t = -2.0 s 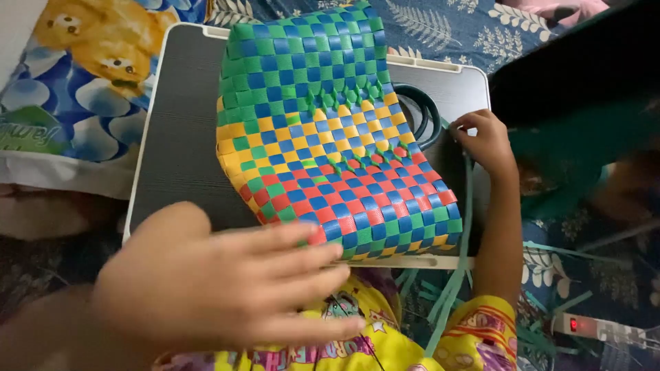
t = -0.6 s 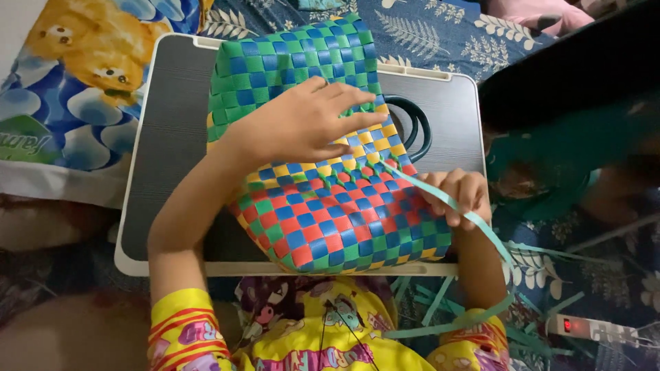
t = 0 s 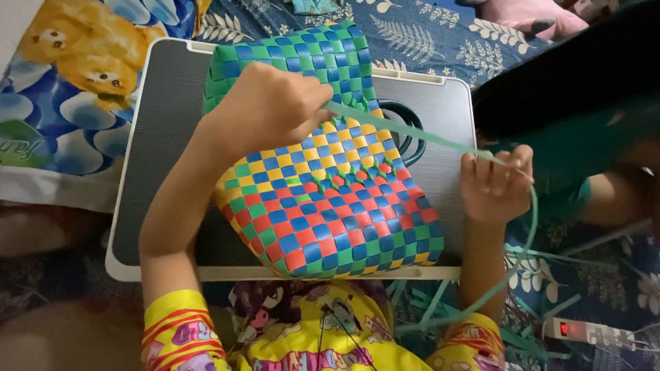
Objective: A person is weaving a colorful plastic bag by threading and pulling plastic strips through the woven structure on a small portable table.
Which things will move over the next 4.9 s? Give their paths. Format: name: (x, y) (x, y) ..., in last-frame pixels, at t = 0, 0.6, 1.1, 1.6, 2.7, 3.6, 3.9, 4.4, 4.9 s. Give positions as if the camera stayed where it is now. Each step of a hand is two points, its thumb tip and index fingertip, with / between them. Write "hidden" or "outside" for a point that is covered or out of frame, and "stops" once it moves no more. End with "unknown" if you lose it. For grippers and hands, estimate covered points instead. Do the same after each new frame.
multicolored woven plastic bag: (318, 157) (318, 157) (307, 146) (305, 163) stops
long light teal plastic strip: (495, 160) (497, 245) (455, 230) (427, 227) (452, 173) (410, 196) (407, 223) (391, 234) (422, 142)
left hand: (327, 114)/(313, 107) (359, 208)/(347, 199) (355, 186)/(323, 185) (324, 172)/(310, 164) (280, 99)/(268, 40) stops
right hand: (529, 180)/(519, 169) (414, 227)/(399, 189) (361, 183)/(355, 167) (369, 181)/(356, 182) (341, 135)/(340, 141) (326, 143)/(328, 140) (328, 141)/(330, 141) (321, 149)/(320, 148) (321, 145)/(318, 141)

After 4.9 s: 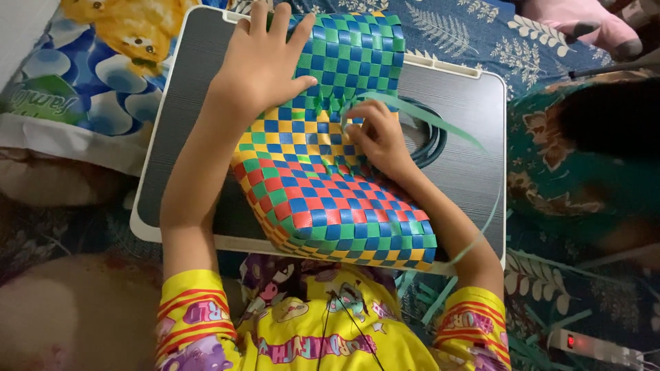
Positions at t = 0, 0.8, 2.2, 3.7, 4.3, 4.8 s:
long light teal plastic strip: (454, 129) (423, 165) (425, 165) (418, 170) (436, 158) (421, 176)
right hand: (349, 124)/(346, 120) (363, 110)/(362, 117) (355, 116)/(352, 119) (350, 122)/(345, 123) (372, 109)/(365, 112) (351, 120)/(353, 121)

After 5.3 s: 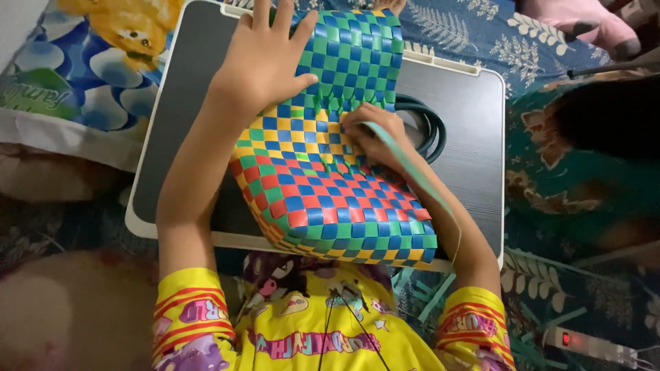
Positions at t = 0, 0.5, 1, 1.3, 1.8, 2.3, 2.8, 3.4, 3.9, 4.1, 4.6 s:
long light teal plastic strip: (421, 180) (420, 170) (417, 173) (420, 171) (414, 170) (422, 172) (411, 174) (413, 175) (396, 179) (406, 175) (417, 172)
right hand: (350, 125)/(346, 127) (359, 115)/(353, 118) (351, 119)/(348, 120) (353, 122)/(350, 125) (355, 114)/(353, 119) (361, 114)/(358, 120) (356, 113)/(355, 118) (351, 120)/(348, 121) (360, 113)/(354, 115) (356, 114)/(351, 115) (350, 121)/(350, 129)

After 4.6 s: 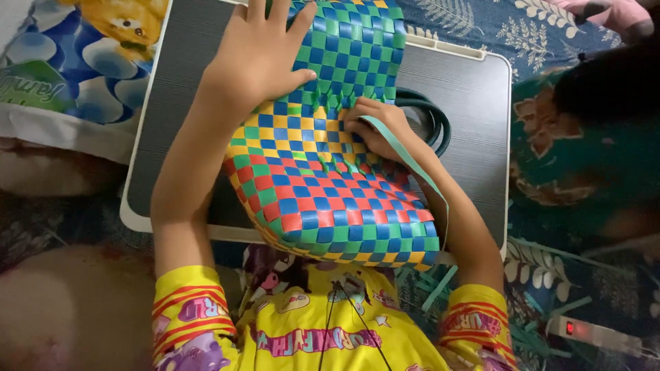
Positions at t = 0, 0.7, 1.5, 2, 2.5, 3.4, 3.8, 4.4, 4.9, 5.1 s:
multicolored woven plastic bag: (321, 134) (324, 136) (320, 137) (323, 138) (322, 141) (325, 142) (325, 138) (331, 136) (339, 140) (344, 139)
long light teal plastic strip: (418, 170) (414, 169) (408, 164) (417, 155) (421, 163) (414, 165) (409, 172) (409, 203) (478, 158) (376, 75)
left hand: (310, 68)/outside (317, 70)/(320, 1) (312, 70)/(316, 4) (316, 71)/(319, 2) (318, 70)/(307, 31) (320, 71)/(314, 19) (316, 69)/(318, 5) (318, 65)/outside (324, 69)/(326, 0) (325, 69)/outside
right hand: (349, 118)/(349, 126) (352, 115)/(355, 119) (346, 116)/(352, 122) (356, 109)/(361, 117) (364, 107)/(367, 114) (361, 110)/(364, 115) (358, 113)/(361, 118) (432, 159)/(451, 147) (609, 308)/(613, 309) unknown

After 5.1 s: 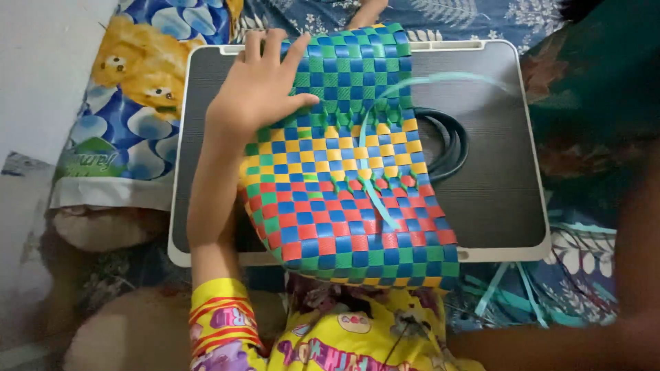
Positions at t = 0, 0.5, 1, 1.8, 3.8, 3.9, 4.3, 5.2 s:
multicolored woven plastic bag: (344, 157) (336, 160) (339, 163) (338, 156) (372, 148) (349, 133) stops
left hand: (315, 95)/(304, 35) (309, 98)/(299, 40) (312, 97)/(301, 40) (314, 94)/(299, 37) (350, 80)/(332, 19) (320, 69)/(293, 12) (317, 67)/(287, 12) (314, 71)/(278, 21)

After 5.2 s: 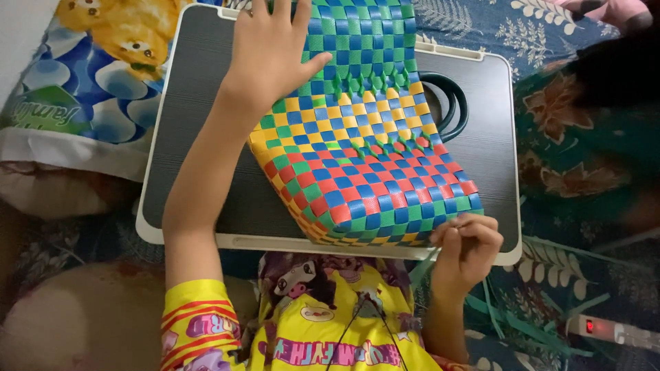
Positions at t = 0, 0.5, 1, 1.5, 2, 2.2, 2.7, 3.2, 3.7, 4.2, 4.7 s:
short light teal plastic strip: (424, 267) (433, 251) (439, 247) (434, 224) (426, 212) (429, 215) (435, 212) (436, 214) (428, 209) (425, 205) (424, 203)
right hand: (454, 227)/(463, 233) (459, 242)/(451, 215) (443, 229)/(448, 210) (440, 227)/(437, 213) (424, 218)/(427, 213) (424, 210)/(427, 209) (426, 204)/(438, 201) (434, 206)/(435, 203) (435, 204)/(433, 194) (434, 202)/(438, 178) (431, 198)/(431, 177)

